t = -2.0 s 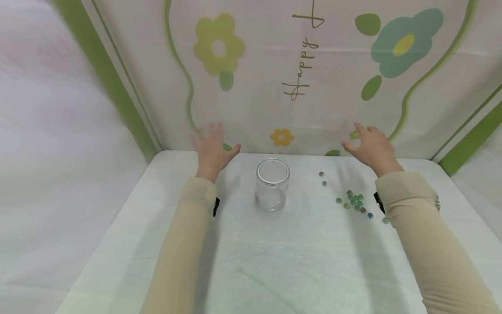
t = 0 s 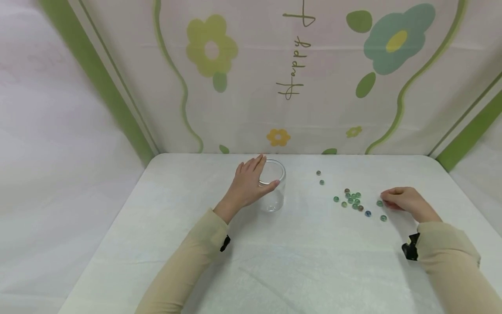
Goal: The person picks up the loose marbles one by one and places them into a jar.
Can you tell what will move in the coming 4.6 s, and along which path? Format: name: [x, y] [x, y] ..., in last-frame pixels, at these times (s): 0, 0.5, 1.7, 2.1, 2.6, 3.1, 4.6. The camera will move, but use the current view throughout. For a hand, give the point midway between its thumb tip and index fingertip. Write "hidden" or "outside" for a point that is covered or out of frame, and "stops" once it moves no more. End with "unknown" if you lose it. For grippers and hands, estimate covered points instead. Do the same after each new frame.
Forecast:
green glass marble: [380, 203] [379, 202] [362, 184] [342, 172] [314, 163] [290, 160] hidden
right hand: [386, 196] [381, 201] [364, 180] [348, 170] [318, 160] [292, 157] [304, 160]

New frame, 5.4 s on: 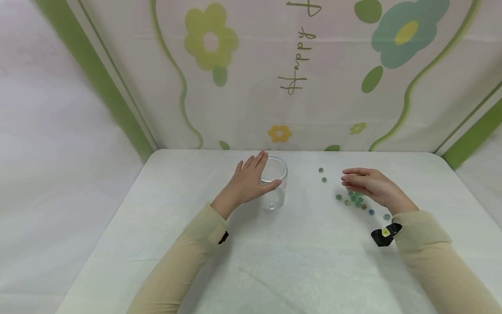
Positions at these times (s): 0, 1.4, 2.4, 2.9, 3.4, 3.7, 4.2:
green glass marble: [387, 217] [387, 217] [385, 217] [382, 206] [369, 186] [355, 177] [331, 164]

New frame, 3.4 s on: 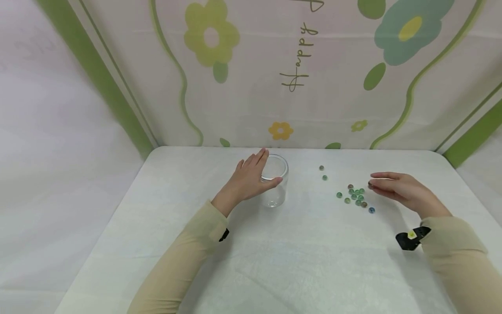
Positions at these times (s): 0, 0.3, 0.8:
green glass marble: [370, 184] [356, 176] [332, 162]
right hand: [374, 180] [361, 170] [336, 158]

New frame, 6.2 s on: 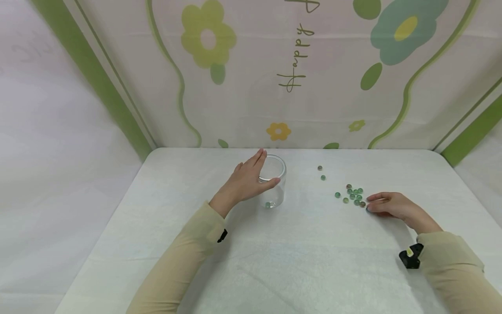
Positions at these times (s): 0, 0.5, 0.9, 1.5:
blue glass marble: [369, 209] [370, 200] [366, 184] [339, 164]
right hand: [371, 206] [369, 196] [371, 178] [344, 158]

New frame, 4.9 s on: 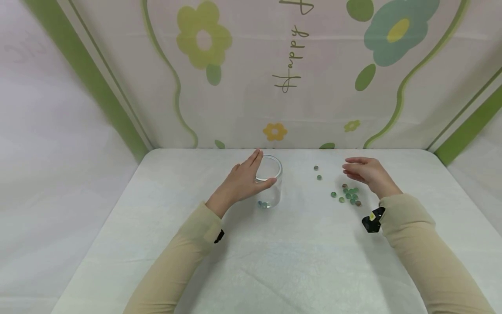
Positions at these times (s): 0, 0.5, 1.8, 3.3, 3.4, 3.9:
green glass marble: [356, 190] [356, 190] [355, 190] [351, 177] [348, 175] [323, 167]
right hand: [347, 164] [361, 176] [358, 185] [352, 170] [350, 169] [327, 160]

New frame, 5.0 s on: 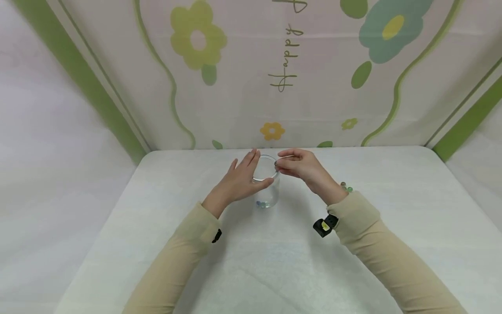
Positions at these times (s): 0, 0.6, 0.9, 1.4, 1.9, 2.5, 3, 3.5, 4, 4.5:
green glass marble: [277, 166] [268, 204] stops
right hand: [278, 159] [279, 160] [285, 159] [315, 160] [337, 171] [357, 187] [362, 194] [358, 198] stops

